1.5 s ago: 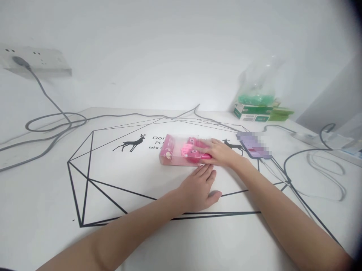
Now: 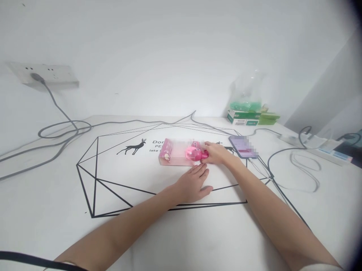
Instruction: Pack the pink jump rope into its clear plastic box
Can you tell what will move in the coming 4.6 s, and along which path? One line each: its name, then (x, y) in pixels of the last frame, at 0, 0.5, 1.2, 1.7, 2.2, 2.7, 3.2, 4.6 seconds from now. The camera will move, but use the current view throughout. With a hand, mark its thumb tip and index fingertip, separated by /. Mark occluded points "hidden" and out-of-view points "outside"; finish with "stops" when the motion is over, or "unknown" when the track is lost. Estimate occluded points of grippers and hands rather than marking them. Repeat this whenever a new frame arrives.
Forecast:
pink jump rope: (197, 153) (209, 147) (203, 131) (188, 138) (184, 139) (185, 137) (186, 140) (187, 140)
left hand: (212, 189)/(209, 171) (212, 189)/(210, 173) (199, 137)/(184, 122) (188, 139)/(175, 125) (182, 137)/(173, 126) (181, 133)/(174, 119) (184, 135)/(178, 121) (178, 134)/(173, 122)
right hand: (204, 160)/(201, 151) (211, 155)/(212, 147) (209, 143)/(209, 132) (190, 151)/(190, 140) (197, 138)/(189, 129) (193, 137)/(190, 133) (191, 150)/(188, 143) (189, 152)/(188, 141)

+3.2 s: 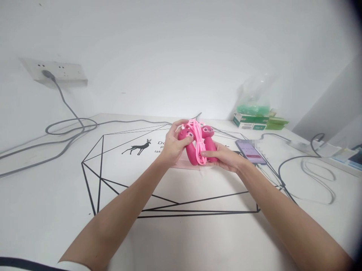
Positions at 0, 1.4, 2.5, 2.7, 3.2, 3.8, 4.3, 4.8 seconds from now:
left hand: (195, 138)/(188, 123) (188, 136)/(182, 123) (194, 134)/(184, 124) (191, 136)/(183, 125) (191, 135)/(188, 124) (189, 136)/(187, 123) (192, 138)/(187, 124) (192, 133)/(187, 123)
right hand: (201, 154)/(198, 145) (199, 156)/(197, 144) (193, 158)/(194, 143) (193, 159)/(193, 143) (198, 156)/(194, 151) (203, 166)/(195, 156) (198, 163)/(192, 155) (192, 157)/(190, 147)

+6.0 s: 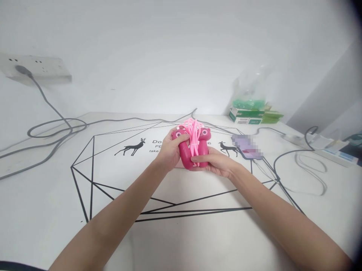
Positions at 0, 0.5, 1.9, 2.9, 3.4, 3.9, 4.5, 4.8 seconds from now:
pink jump rope: (193, 143) (192, 145) (191, 146) (193, 150) (190, 143) (193, 144) (221, 141) (223, 141)
clear plastic box with pink end: (179, 160) (179, 160) (179, 160) (179, 160) (179, 160) (179, 160) (180, 152) (181, 153)
left hand: (190, 133)/(185, 130) (186, 134)/(182, 130) (200, 136)/(199, 130) (196, 142)/(194, 132) (188, 133)/(181, 127) (193, 135)/(184, 127) (202, 153)/(200, 140) (201, 163)/(204, 143)
right hand: (192, 160)/(187, 150) (198, 165)/(187, 157) (197, 166)/(192, 155) (201, 166)/(194, 141) (209, 128)/(193, 138) (204, 132)/(202, 137) (226, 130)/(224, 133) (227, 131)/(226, 133)

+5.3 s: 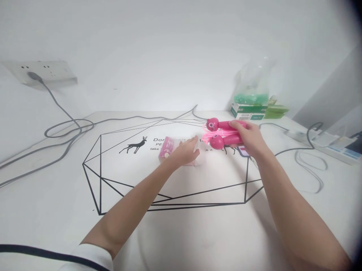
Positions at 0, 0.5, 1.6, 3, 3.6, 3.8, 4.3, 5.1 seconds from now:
pink jump rope: (224, 135) (213, 147) (201, 152) (195, 151) (193, 151) (192, 151) (188, 151) (187, 151)
left hand: (197, 150)/(197, 137) (192, 150)/(196, 139) (193, 152)/(197, 141) (193, 160)/(194, 150) (193, 162)/(193, 148) (191, 162)/(190, 148) (188, 162)/(187, 147) (187, 162)/(184, 143)
right hand: (230, 124)/(227, 125) (215, 137)/(214, 138) (209, 142)/(208, 145) (202, 150)/(203, 144) (197, 154)/(198, 143) (198, 156)/(196, 144) (196, 155)/(193, 144) (194, 160)/(195, 141)

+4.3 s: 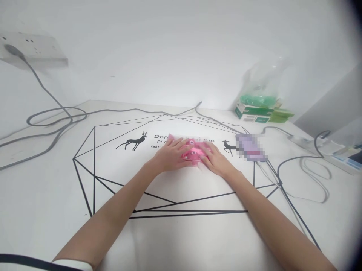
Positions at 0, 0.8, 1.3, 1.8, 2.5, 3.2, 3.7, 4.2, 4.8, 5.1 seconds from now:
pink jump rope: (193, 151) (192, 152) (188, 151) (189, 152) (187, 151) stops
left hand: (193, 164)/(193, 148) (193, 164)/(190, 143) (193, 164)/(189, 143) (192, 164)/(189, 144) (192, 164)/(188, 144) (192, 164)/(187, 143) (193, 165)/(188, 144) (192, 164)/(188, 143) (191, 164)/(190, 145) (199, 167)/(198, 147)
right hand: (201, 157)/(199, 145) (200, 162)/(201, 142) (196, 161)/(197, 142) (200, 159)/(199, 141) (197, 153)/(199, 141) (194, 158)/(193, 152) (198, 160)/(194, 148) (196, 160)/(196, 147) (199, 158)/(196, 149) (202, 157)/(196, 145)

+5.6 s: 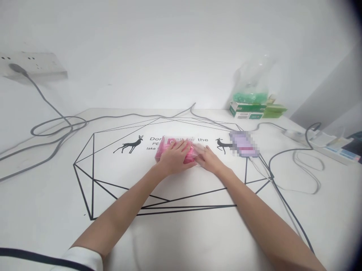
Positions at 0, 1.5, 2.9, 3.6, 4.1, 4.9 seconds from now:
left hand: (195, 163)/(192, 144) (194, 158)/(201, 152) (192, 159)/(196, 152) (194, 158)/(202, 150) (196, 162)/(199, 155) (195, 157)/(195, 151)
right hand: (195, 157)/(190, 145) (196, 157)/(193, 142) (197, 153)/(190, 146) (204, 147)/(200, 146) (200, 149)/(199, 149) (196, 155)/(194, 143)

